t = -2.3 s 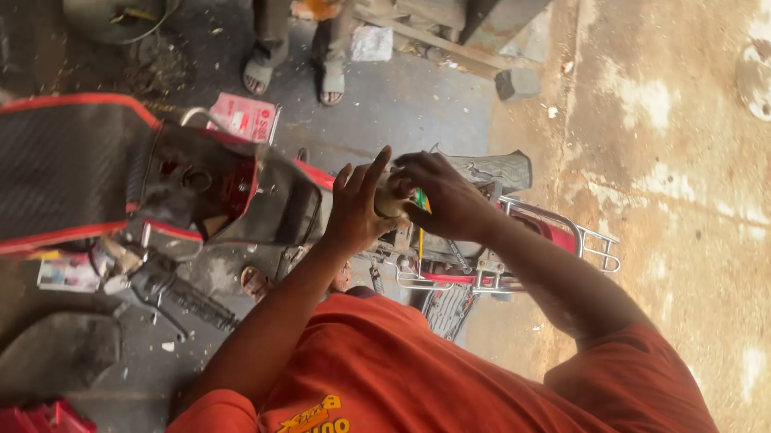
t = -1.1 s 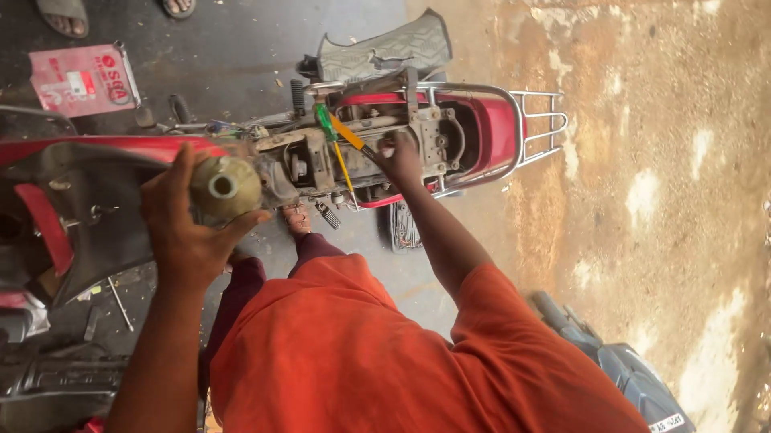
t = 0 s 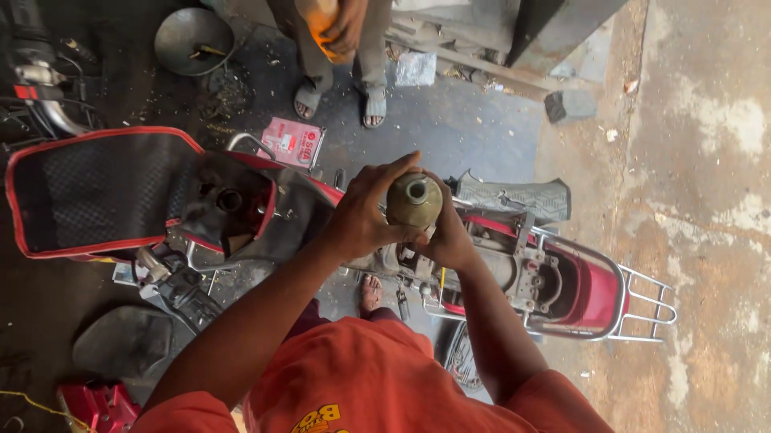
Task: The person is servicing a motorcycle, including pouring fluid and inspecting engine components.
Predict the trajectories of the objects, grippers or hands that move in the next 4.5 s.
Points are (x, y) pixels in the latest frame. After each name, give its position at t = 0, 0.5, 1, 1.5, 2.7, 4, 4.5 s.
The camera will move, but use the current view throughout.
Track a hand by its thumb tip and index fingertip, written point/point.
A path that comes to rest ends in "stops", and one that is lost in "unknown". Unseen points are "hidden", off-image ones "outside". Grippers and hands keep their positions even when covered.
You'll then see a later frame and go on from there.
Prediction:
olive-green plastic bottle: (413, 202) (413, 177) (431, 152) (426, 128) (481, 104) (482, 101) (483, 94)
clear bottle of orange liquid: (323, 26) (323, 26) (294, 47) (292, 42) (294, 113) (302, 127) (297, 127)
blue bottle cap: hidden (307, 4) (306, 34) hidden outside stops
left hand: (424, 245)/(413, 154) (362, 136)/(336, 89) (332, 56)/(316, 26) (331, 42)/(319, 23) (421, 129)/(421, 85) (428, 140)/(430, 95) (431, 139)/(433, 93)
right hand: (401, 241)/(425, 173) (399, 207)/(425, 152) (410, 186)/(441, 130) (407, 166)/(442, 100) (489, 140)/(481, 68) (498, 123)/(477, 69) (507, 115)/(475, 68)

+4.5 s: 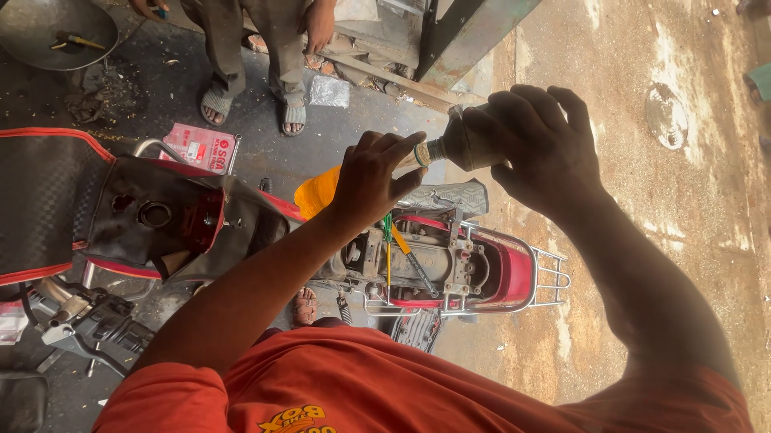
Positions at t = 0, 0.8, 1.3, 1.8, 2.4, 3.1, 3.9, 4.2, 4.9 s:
olive-green plastic bottle: (475, 137) (480, 85) (466, 53) (472, 38) (462, 142) (423, 212) (415, 222) (445, 210) (443, 191)
clear bottle of orange liquid: (349, 180) (370, 157) (383, 150) (383, 150) (397, 154) (383, 197) (395, 195) (419, 192) (438, 176)
left hand: (420, 175)/(421, 135) (434, 145)/(428, 100) (436, 120)/(430, 92) (438, 119)/(430, 93) (432, 147)/(415, 131) (387, 213)/(376, 197) (390, 222)/(384, 204) (416, 214)/(410, 200) (437, 192)/(428, 182)
right hand: (493, 153)/(471, 117) (510, 75)/(474, 68) (489, 9)/(454, 35) outside (452, 179)/(472, 110) (406, 227)/(437, 204) (401, 231)/(430, 218) (431, 218)/(460, 209) (445, 188)/(468, 190)

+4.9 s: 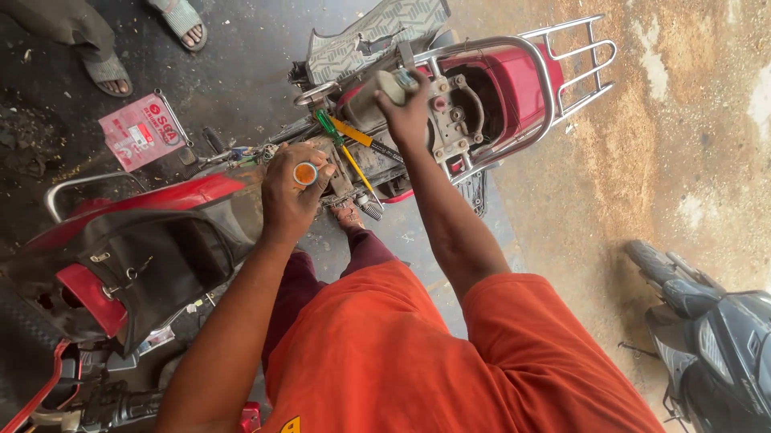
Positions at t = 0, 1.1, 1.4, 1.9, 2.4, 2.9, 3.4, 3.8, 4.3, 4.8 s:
olive-green plastic bottle: (378, 99) (366, 112) (358, 113) (364, 106) (413, 109) (416, 114) (420, 114) (422, 111) (431, 108) (439, 100)
clear bottle of orange liquid: (306, 168) (301, 172) (299, 170) (297, 166) (307, 172) (311, 179) (303, 188) (294, 193) (288, 198) (286, 201)
left hand: (333, 167)/(316, 162) (329, 170)/(312, 165) (326, 168)/(310, 165) (327, 163)/(309, 160) (336, 169)/(318, 161) (341, 177)/(322, 169) (332, 183)/(312, 177) (321, 186)/(302, 181) (317, 190)/(296, 183) (313, 192)/(292, 186)
right hand: (376, 96)/(409, 70) (410, 110)/(406, 90) (396, 110)/(395, 97) (398, 113)/(395, 91) (437, 110)/(436, 98) (431, 118)/(418, 105) (422, 107)/(439, 86) (442, 108)/(443, 104) (460, 117)/(443, 108) (445, 109)/(450, 94)

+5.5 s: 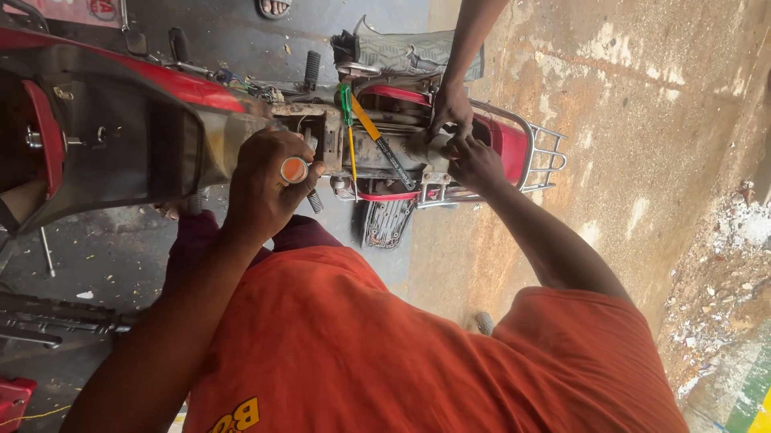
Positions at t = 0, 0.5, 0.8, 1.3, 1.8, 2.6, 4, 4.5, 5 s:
olive-green plastic bottle: (438, 150) (432, 152) (432, 152) (432, 145) (438, 143) (460, 141) hidden hidden hidden
clear bottle of orange liquid: (293, 168) (287, 172) (289, 170) (283, 161) (282, 156) (281, 164) (245, 197) (178, 214) (141, 208)
left hand: (321, 170)/(305, 156) (316, 170)/(300, 158) (318, 171)/(302, 159) (313, 159)/(295, 147) (310, 155)/(294, 143) (310, 162)/(291, 149) (280, 182)/(256, 180) (218, 205)/(186, 206) (179, 201)/(149, 205)
right hand: (450, 164)/(451, 142) (443, 162)/(436, 149) (436, 165)/(443, 145) (441, 160)/(428, 152) (435, 138)/(452, 142) (459, 141)/(475, 132) (411, 94)/(414, 86) outside outside

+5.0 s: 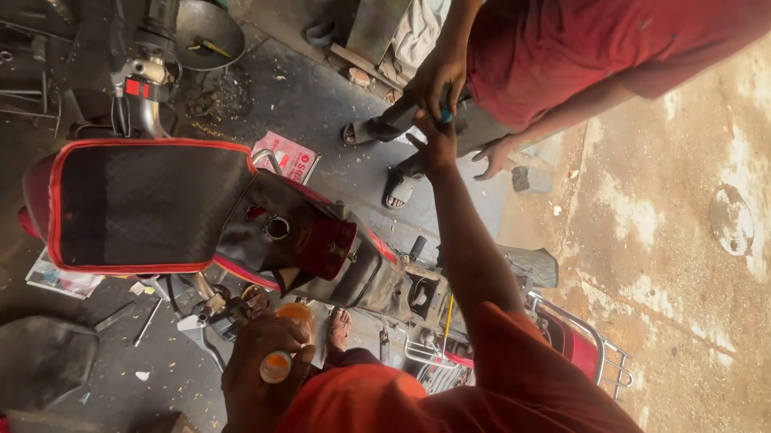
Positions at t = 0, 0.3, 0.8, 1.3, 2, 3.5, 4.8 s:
clear bottle of orange liquid: (286, 343) (285, 342) (295, 331) (287, 341) (280, 353) (351, 269) (263, 169)
blue bottle cap: (446, 117) (419, 168) (335, 332) (320, 342) (321, 335) hidden hidden
left hand: (311, 348)/(295, 345) (317, 337)/(302, 328) (352, 328)/(333, 308) (353, 340)/(331, 298) (352, 344)/(284, 276) (293, 305)/(276, 267) (223, 217)/(215, 214)
right hand: (427, 122)/(434, 110) (456, 147)/(449, 139) (334, 339)/(325, 323) (326, 359)/(308, 341) (328, 356)/(312, 334) (332, 298)/(337, 239) (272, 191)/(230, 179)

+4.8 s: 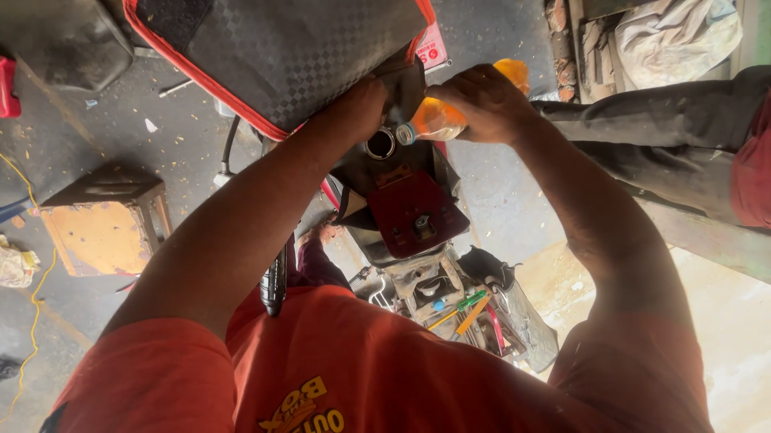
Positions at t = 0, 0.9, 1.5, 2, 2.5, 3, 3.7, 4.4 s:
clear bottle of orange liquid: (467, 102) (478, 101) (476, 106) (475, 109) stops
left hand: (377, 115)/(369, 106) (412, 139)/(392, 119) (409, 139)/(389, 120) (407, 140)/(385, 123) (406, 141)/(388, 122) (406, 144)/(387, 124) (404, 143)/(388, 123) (404, 125)/(390, 120)
right hand: (451, 128)/(430, 91) (467, 124)/(435, 94) (467, 126)/(434, 98) stops

